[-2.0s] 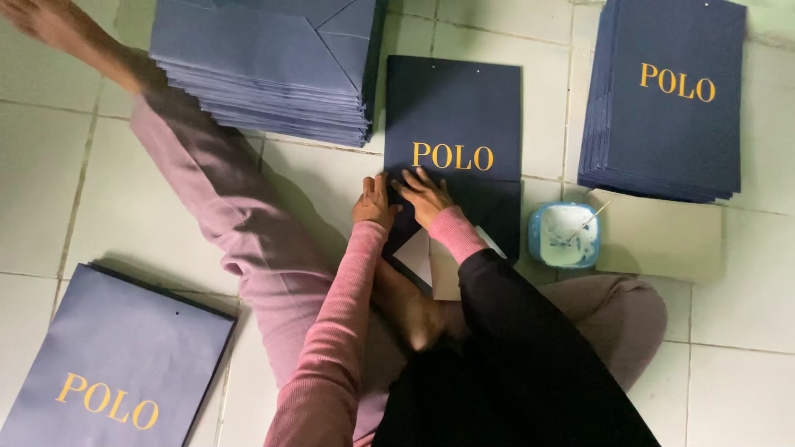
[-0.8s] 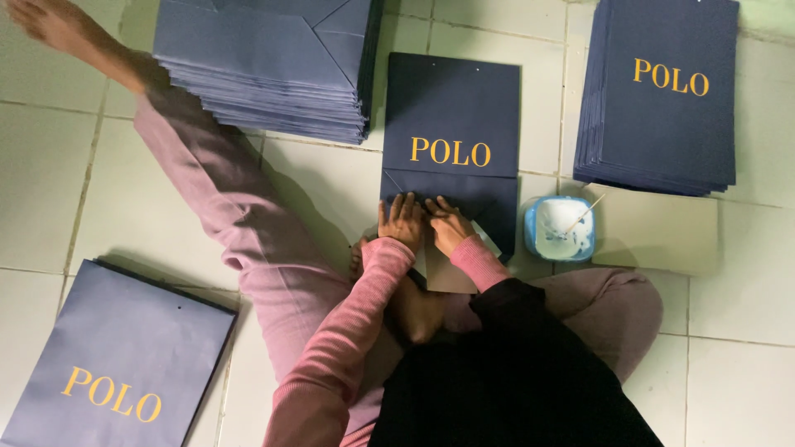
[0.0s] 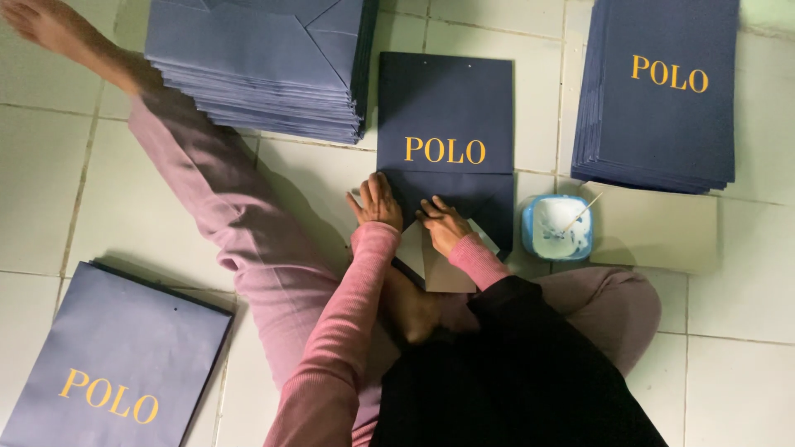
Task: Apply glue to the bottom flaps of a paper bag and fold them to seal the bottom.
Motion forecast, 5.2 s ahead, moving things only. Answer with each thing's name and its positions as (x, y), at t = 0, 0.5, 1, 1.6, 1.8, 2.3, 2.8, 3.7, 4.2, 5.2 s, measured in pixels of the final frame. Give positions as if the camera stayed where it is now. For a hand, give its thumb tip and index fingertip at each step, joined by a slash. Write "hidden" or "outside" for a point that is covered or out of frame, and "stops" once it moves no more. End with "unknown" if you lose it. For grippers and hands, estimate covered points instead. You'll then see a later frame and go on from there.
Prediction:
left hand: (389, 202)/(381, 177) (412, 214)/(401, 192) (388, 192)/(376, 166) (370, 182)/(370, 162) (372, 192)/(368, 174) (377, 201)/(379, 175) (382, 188)/(377, 168) (392, 169)/(385, 154) (388, 172)/(383, 157) (421, 189)/(417, 166)

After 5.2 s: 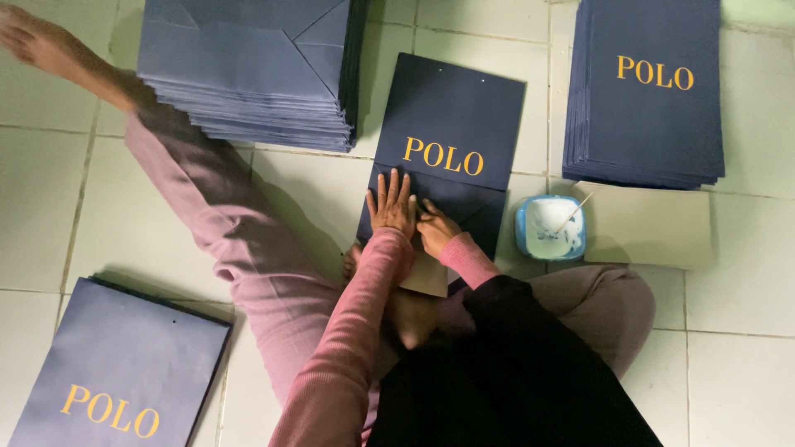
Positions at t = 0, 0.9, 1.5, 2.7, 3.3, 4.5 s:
left hand: (413, 197)/(409, 175) (460, 209)/(457, 173) (461, 212)/(450, 172) stops
right hand: (421, 232)/(417, 230) (467, 208)/(465, 185) (480, 182)/(480, 156) (480, 184)/(490, 176) (469, 194)/(480, 174) (470, 219)/(463, 199)

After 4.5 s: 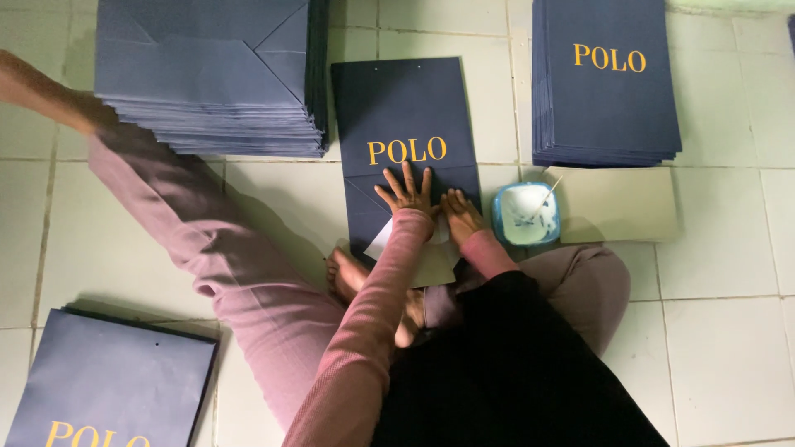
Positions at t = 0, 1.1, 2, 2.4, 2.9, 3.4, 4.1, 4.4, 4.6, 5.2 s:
navy POLO paper bag: (407, 168) (414, 155) (413, 142) stops
thin glue applicator stick: (545, 199) (545, 199) (549, 196) (540, 199) (554, 191) (486, 215) (470, 227) (488, 205) (475, 224) (474, 226)
left hand: (440, 210)/(428, 172) (389, 220)/(382, 185) (375, 226)/(365, 194) (371, 227)/(364, 193) (439, 257)/(444, 260) (441, 251)/(439, 250) stops
right hand: (452, 216)/(443, 196) (446, 213)/(437, 201) (555, 186)/(556, 183) (546, 192)/(545, 189) (577, 184)/(577, 182) (496, 213)/(493, 206) (479, 224)/(472, 221) (493, 206)/(487, 203) (482, 220)/(475, 218) (479, 223)/(471, 221)

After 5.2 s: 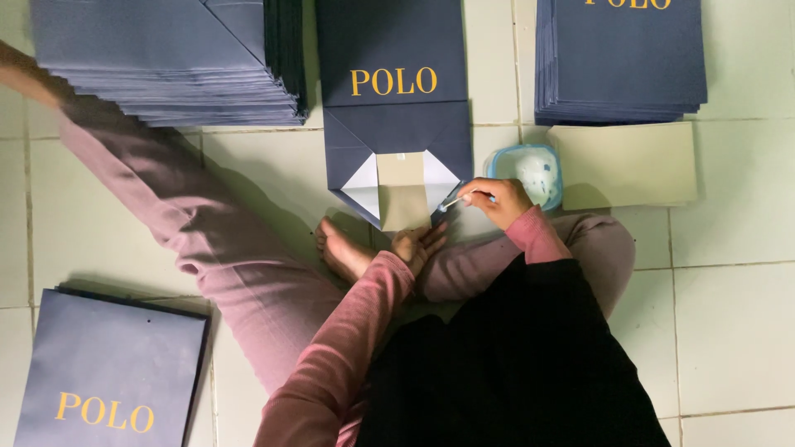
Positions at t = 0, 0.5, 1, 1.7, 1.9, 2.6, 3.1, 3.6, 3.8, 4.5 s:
thin glue applicator stick: (460, 199) (470, 182) (469, 187) (453, 201) (447, 206) (472, 180) (475, 180) (535, 157) (520, 173) (532, 159)
left hand: (429, 226)/(432, 223) (427, 227)/(432, 222) (426, 227)/(429, 223) (424, 227)/(428, 225) (425, 227)/(428, 224) (425, 227)/(427, 226) (426, 227)/(429, 223) (425, 226)/(429, 222) (420, 224)/(421, 221) (383, 221)/(380, 208)
right hand: (466, 195)/(457, 193) (475, 181)/(467, 179) (472, 182)/(466, 182) (457, 198)/(449, 199) (453, 198)/(446, 200) (477, 175)/(470, 177) (476, 178)/(468, 179) (550, 152)/(546, 149) (524, 170)/(519, 164) (553, 154)/(549, 148)

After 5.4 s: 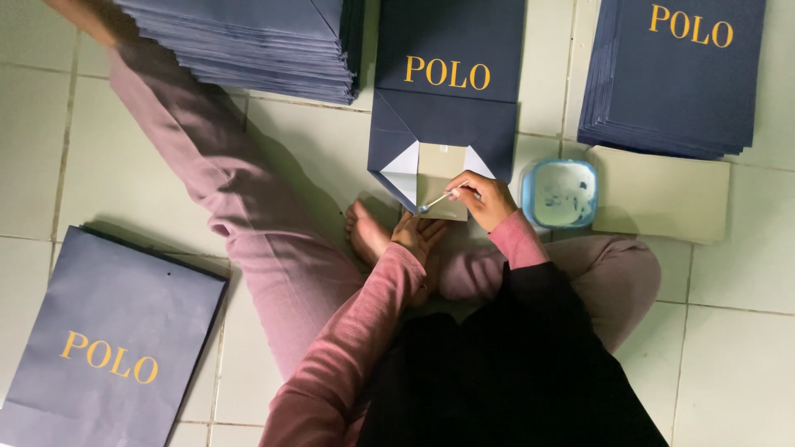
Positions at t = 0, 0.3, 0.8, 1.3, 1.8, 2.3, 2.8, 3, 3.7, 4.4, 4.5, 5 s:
thin glue applicator stick: (441, 199) (480, 198) (456, 192) (566, 186) (582, 167) (469, 200) (467, 201) (484, 199) (484, 202) (473, 195) (456, 189) (396, 173)
right hand: (456, 190)/(446, 188) (492, 188)/(483, 187) (469, 187)/(458, 185) (566, 180)/(561, 174) (598, 167)/(595, 160) (487, 189)/(480, 184) (481, 193)/(474, 188) (497, 190)/(489, 186) (494, 193)/(486, 189) (485, 188)/(478, 182) (475, 182)/(466, 178) (400, 166)/(392, 165)

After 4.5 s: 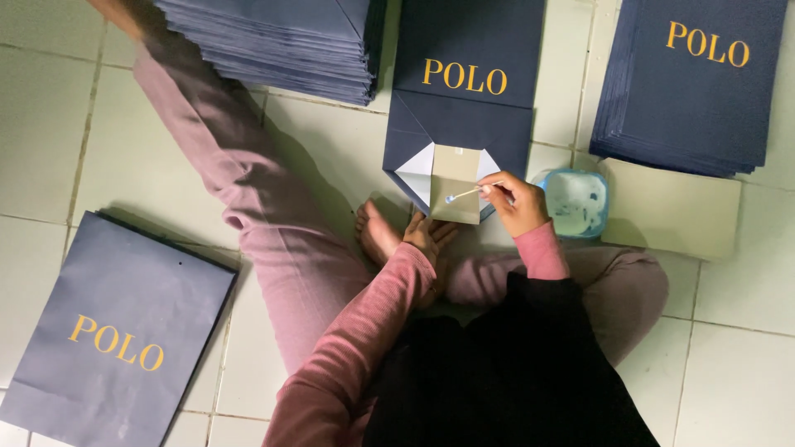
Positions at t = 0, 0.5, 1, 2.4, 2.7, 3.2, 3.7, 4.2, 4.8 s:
thin glue applicator stick: (468, 192) (410, 174) (445, 196) (581, 198) (584, 190) (450, 190) (422, 185) (440, 200) (437, 199)
right hand: (488, 186)/(479, 182) (414, 167)/(407, 165) (455, 191)/(446, 191) (597, 194)/(594, 188) (607, 189)/(604, 183) (464, 186)/(459, 184) (432, 182)/(426, 179) (447, 198)/(441, 194) (442, 198)/(435, 193)

